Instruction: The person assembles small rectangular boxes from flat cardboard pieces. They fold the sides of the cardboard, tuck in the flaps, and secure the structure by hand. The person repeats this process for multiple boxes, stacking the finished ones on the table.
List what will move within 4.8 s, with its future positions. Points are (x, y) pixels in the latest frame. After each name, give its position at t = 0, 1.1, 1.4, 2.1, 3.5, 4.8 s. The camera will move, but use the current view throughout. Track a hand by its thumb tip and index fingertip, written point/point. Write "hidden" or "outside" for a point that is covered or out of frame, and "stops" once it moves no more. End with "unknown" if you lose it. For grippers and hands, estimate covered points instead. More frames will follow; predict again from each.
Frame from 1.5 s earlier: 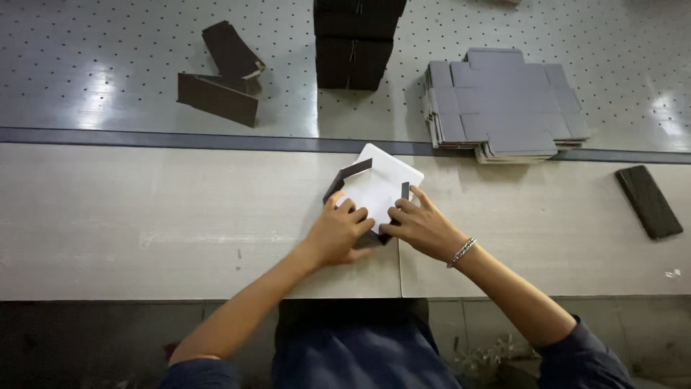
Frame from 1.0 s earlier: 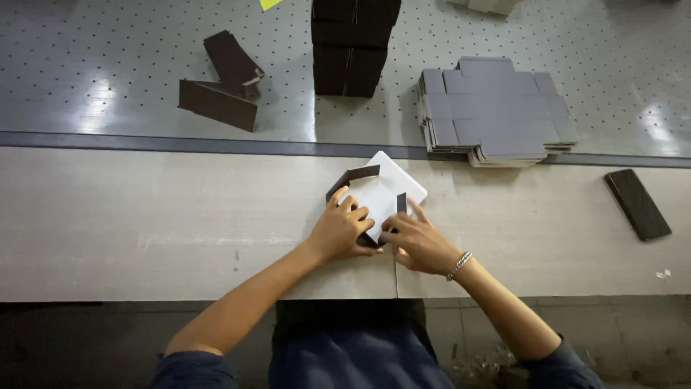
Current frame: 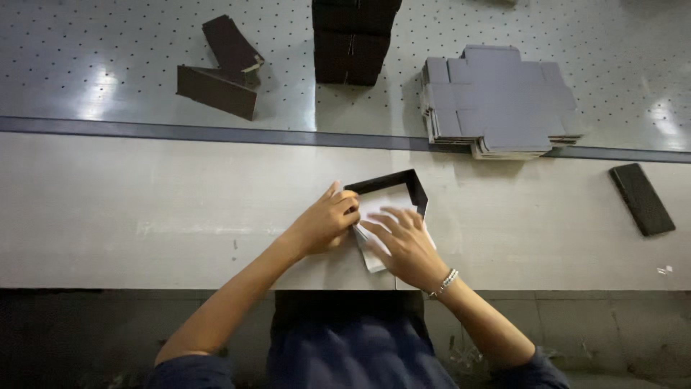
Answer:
black cardboard box with white inside: (387, 207) (371, 197) (368, 197) (368, 196) (367, 180) (365, 185)
left hand: (343, 231)/(356, 217) (354, 191)/(353, 191) (359, 190)/(349, 189) (350, 195)/(359, 189) (349, 185)/(348, 177) (343, 242)/(348, 210)
right hand: (370, 243)/(363, 226) (389, 204)/(389, 205) (376, 191)/(384, 192) (380, 205)/(379, 190) (388, 184)/(384, 167) (361, 210)/(368, 208)

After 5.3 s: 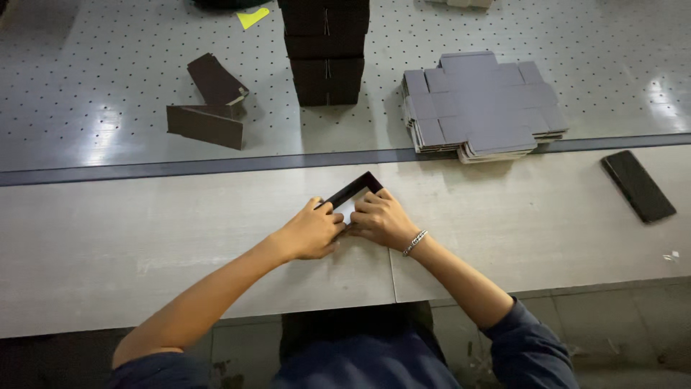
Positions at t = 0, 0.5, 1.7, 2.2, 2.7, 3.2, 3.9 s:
black cardboard box with white inside: (349, 201) (346, 203) (325, 201) (324, 200) (327, 205) (328, 204) (335, 206)
dark rectangular insert card: (205, 128) (205, 128) (205, 128) (205, 128) (199, 125) (204, 138) (387, 171)
left hand: (338, 245)/(340, 229) (339, 243)/(344, 222) (346, 246)/(333, 223) (342, 244)/(336, 222) (235, 145)/(222, 135) (218, 133)/(218, 131) (314, 224)/(314, 174)
right hand: (348, 229)/(357, 223) (350, 233)/(355, 218) (360, 234)/(350, 229) (345, 249)/(342, 229) (349, 227)/(346, 204) (359, 217)/(357, 204) (417, 185)/(416, 186)

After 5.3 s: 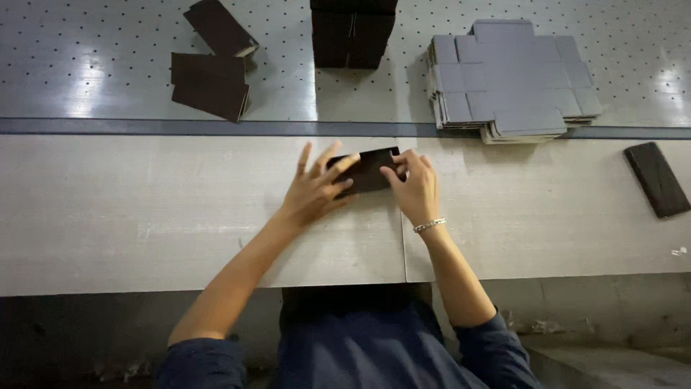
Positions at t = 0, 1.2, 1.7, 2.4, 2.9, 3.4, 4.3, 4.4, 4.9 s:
black cardboard box with white inside: (364, 173) (360, 158) (352, 114) (347, 70) stops
grey and white cardboard box blank: (515, 78) (515, 78) (515, 78) (515, 78) (515, 78) (517, 78) (545, 61) (554, 40) (370, 177)
left hand: (360, 195)/(352, 181) (383, 195)/(389, 173) (334, 133)/(333, 106) (319, 98)/(314, 72) (323, 100)/(305, 73) (302, 91)/(299, 82) (308, 96)/(314, 93) (342, 115)/(345, 103) (361, 222)/(389, 203)
right hand: (383, 171)/(395, 163) (396, 155)/(395, 144) (380, 136)/(383, 126) (381, 98)/(385, 86) (407, 75)/(406, 77) (445, 93)/(454, 86) (526, 50)/(523, 57) (576, 54)/(571, 69) (464, 191)/(494, 154)

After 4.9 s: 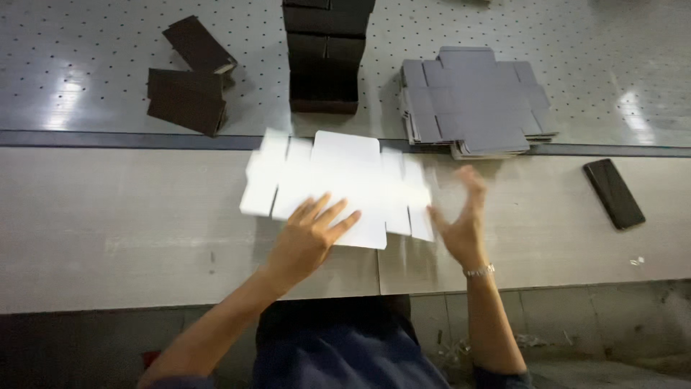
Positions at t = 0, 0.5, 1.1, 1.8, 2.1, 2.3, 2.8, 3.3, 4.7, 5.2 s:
grey and white cardboard box blank: (340, 189) (345, 204) (345, 198) (348, 202) (345, 202) (345, 198) (344, 197) (345, 195) (340, 205) (334, 226)
left hand: (332, 234)/(359, 215) (304, 250)/(330, 222) (331, 210)/(340, 189) (338, 205)/(309, 165) (324, 246)/(328, 242) (324, 252)/(334, 241) (333, 230)/(339, 216) (345, 267)/(347, 222) (339, 222)/(343, 209) (312, 237)/(311, 236)
right hand: (430, 204)/(457, 168) (383, 237)/(371, 229) (363, 206)/(377, 170) (372, 205)/(395, 167) (383, 250)/(370, 241) (382, 261)/(371, 244) (365, 231)/(372, 199) (326, 244)/(332, 195) (374, 181)/(366, 170) (387, 181)/(386, 174)

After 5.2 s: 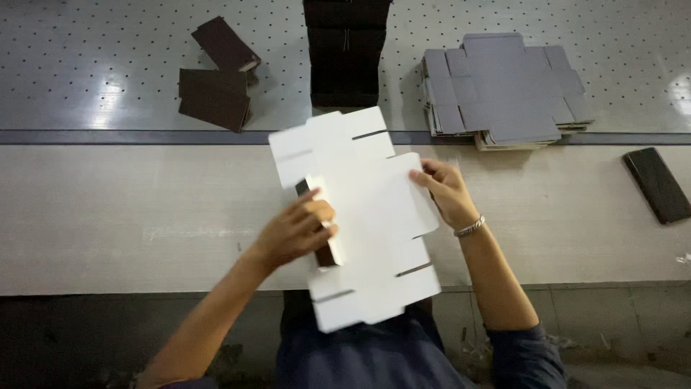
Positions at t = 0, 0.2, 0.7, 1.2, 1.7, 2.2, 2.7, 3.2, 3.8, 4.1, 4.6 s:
grey and white cardboard box blank: (355, 218) (379, 159) (353, 196) (356, 196) (355, 193) (352, 191) (352, 190) (350, 193) (348, 188) stops
left hand: (334, 228)/(333, 228) (302, 203)/(309, 164) (331, 237)/(353, 215) (325, 210)/(325, 199) (348, 195)/(326, 160) (363, 232)/(357, 184) (359, 205)/(332, 160) (338, 244)/(347, 236) (343, 216)/(349, 207) (352, 249)/(342, 215) (346, 235)/(344, 203)
right hand: (409, 173)/(408, 166) (438, 176)/(441, 167) (386, 270)/(389, 223) (384, 205)/(398, 204) (376, 196)/(399, 159) (368, 197)/(369, 167) (351, 206)/(384, 156) (383, 256)/(370, 235) (370, 216)/(370, 187) (340, 231)/(312, 202) (364, 226)/(363, 202)

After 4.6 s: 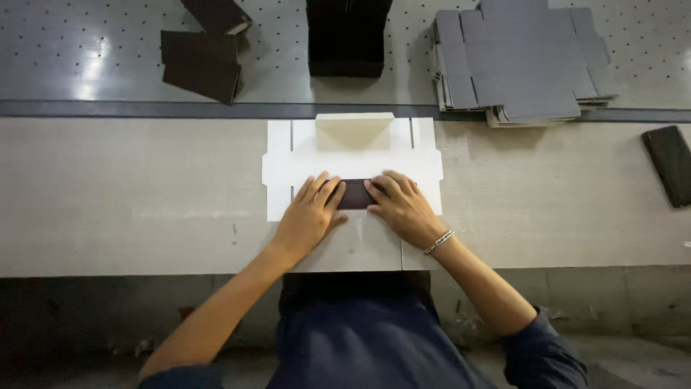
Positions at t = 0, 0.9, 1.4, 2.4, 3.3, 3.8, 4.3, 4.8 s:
grey and white cardboard box blank: (352, 168) (354, 169) (360, 182) (368, 175) (370, 175) (370, 185) stops
left hand: (347, 219)/(345, 184) (364, 190)/(368, 173) (339, 270)/(340, 210) (340, 218)/(320, 187) (348, 205)/(359, 196) (358, 250)/(365, 242) (380, 306)/(379, 238) (370, 244)/(369, 234)
right hand: (366, 209)/(365, 184) (382, 149)/(386, 129) (406, 185)/(419, 156) (401, 216)/(427, 180) (382, 212)/(389, 203) (394, 249)/(392, 246) (379, 240)/(377, 206) (380, 243)/(384, 229)

